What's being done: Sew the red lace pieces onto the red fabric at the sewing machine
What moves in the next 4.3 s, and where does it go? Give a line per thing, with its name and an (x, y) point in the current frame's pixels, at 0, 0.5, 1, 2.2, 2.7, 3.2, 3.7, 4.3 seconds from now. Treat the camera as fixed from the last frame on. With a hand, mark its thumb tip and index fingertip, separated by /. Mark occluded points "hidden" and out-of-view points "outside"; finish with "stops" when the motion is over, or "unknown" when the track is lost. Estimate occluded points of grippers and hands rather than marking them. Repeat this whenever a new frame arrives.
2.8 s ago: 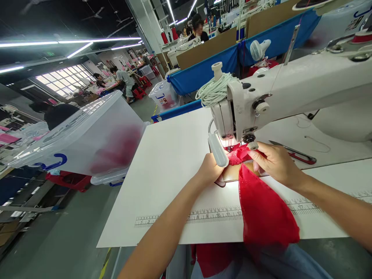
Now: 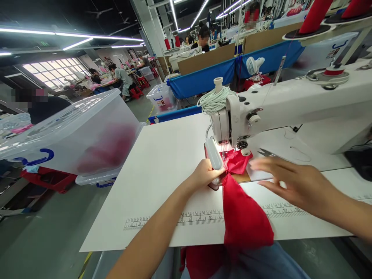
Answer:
left hand: (228, 170)/(216, 175) (223, 179)/(223, 180) (224, 169)/(219, 167) (241, 196)/(230, 172) (242, 198)/(230, 173) (239, 195)/(229, 171) (237, 192)/(229, 169) (245, 202)/(231, 172)
right hand: (264, 182)/(255, 175) (257, 173)/(245, 177) (249, 155)/(249, 163) (247, 165)/(246, 175) (249, 166)/(245, 174) (251, 164)/(245, 174) (247, 163)/(246, 173) (252, 164)/(248, 173)

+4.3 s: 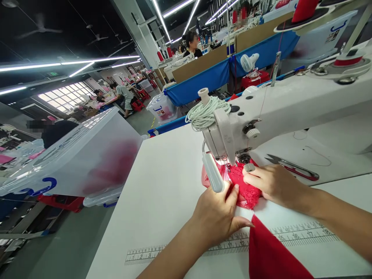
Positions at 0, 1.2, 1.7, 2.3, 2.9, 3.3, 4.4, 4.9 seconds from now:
red fabric piece with lace: (256, 219) (253, 212) (245, 197) (249, 212) (242, 209) (244, 219) (254, 221) (255, 222)
left hand: (259, 232)/(237, 187) (249, 210)/(233, 180) (230, 195)/(236, 203) (228, 187)/(232, 190) (230, 187)/(223, 200) (232, 181)/(227, 195) (231, 184)/(236, 188) (230, 185)/(235, 192)
right hand: (261, 177)/(257, 189) (262, 173)/(251, 180) (262, 174)/(246, 178) (246, 183)/(243, 191) (244, 186)/(234, 182) (258, 171)/(249, 174) (246, 187)/(239, 186) (244, 187)/(241, 190)

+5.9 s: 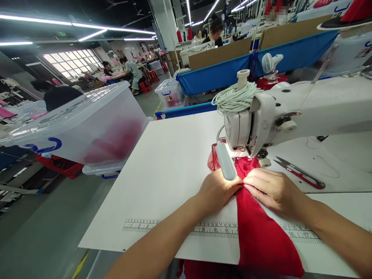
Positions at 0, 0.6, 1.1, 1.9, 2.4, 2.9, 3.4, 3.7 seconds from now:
red fabric piece with lace: (253, 211) (253, 205) stops
left hand: (241, 183)/(237, 190) (246, 196)/(239, 191) (255, 214)/(243, 187) (253, 210)/(242, 185) (248, 205)/(241, 183) (246, 203)/(241, 180) (244, 202)/(242, 179) (248, 209)/(241, 180)
right hand: (250, 184)/(244, 188) (259, 183)/(253, 191) (259, 183)/(256, 192) (260, 182)/(252, 187) unknown

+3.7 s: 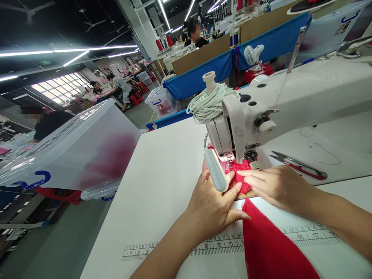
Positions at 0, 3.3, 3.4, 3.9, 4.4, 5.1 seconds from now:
left hand: (250, 217)/(239, 185) (258, 213)/(233, 173) (258, 218)/(233, 175) (258, 216)/(232, 176) (255, 212)/(234, 175) (237, 193)/(232, 173)
right hand: (252, 181)/(251, 187) (252, 179)/(243, 181) (253, 181)/(242, 182) unknown

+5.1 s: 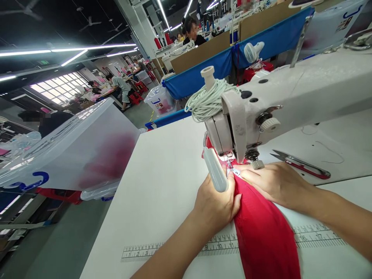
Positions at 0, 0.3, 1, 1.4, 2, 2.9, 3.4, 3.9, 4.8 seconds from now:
red fabric piece with lace: (256, 213) (252, 213) (230, 206) (252, 228) (254, 229) (257, 231) (257, 231) (242, 218) (237, 208)
left hand: (238, 193)/(233, 172) (230, 182)/(226, 172) (198, 193)/(192, 192) (226, 185)/(224, 187) (230, 193)/(231, 183) (227, 189)/(224, 183) (230, 191)/(223, 185) (190, 177)/(195, 175) (167, 166)/(174, 169)
right hand: (254, 176)/(251, 183) (254, 176)/(242, 179) (226, 224)/(215, 222) (235, 190)/(231, 178) (237, 191)/(236, 190) (242, 189)/(248, 191) (243, 189)/(247, 192) (231, 208)/(220, 207) (233, 209)/(232, 217)

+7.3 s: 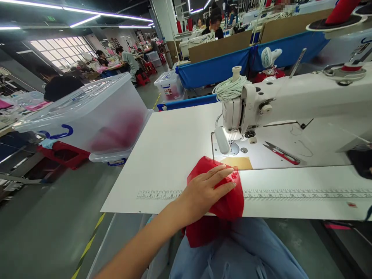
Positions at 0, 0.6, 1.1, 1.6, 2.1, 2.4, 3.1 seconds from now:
red fabric piece with lace: (221, 190) (218, 194) (233, 188) (232, 192) (225, 187) stops
awl with dark handle: hidden (248, 187) (269, 171) (280, 166) (242, 177) (243, 172) (241, 180)
left hand: (220, 187)/(232, 187) (223, 166)/(215, 174) (231, 168)/(226, 172) (242, 168)/(234, 173) (238, 165)/(234, 172) (236, 164)/(230, 169) (235, 165)/(229, 170)

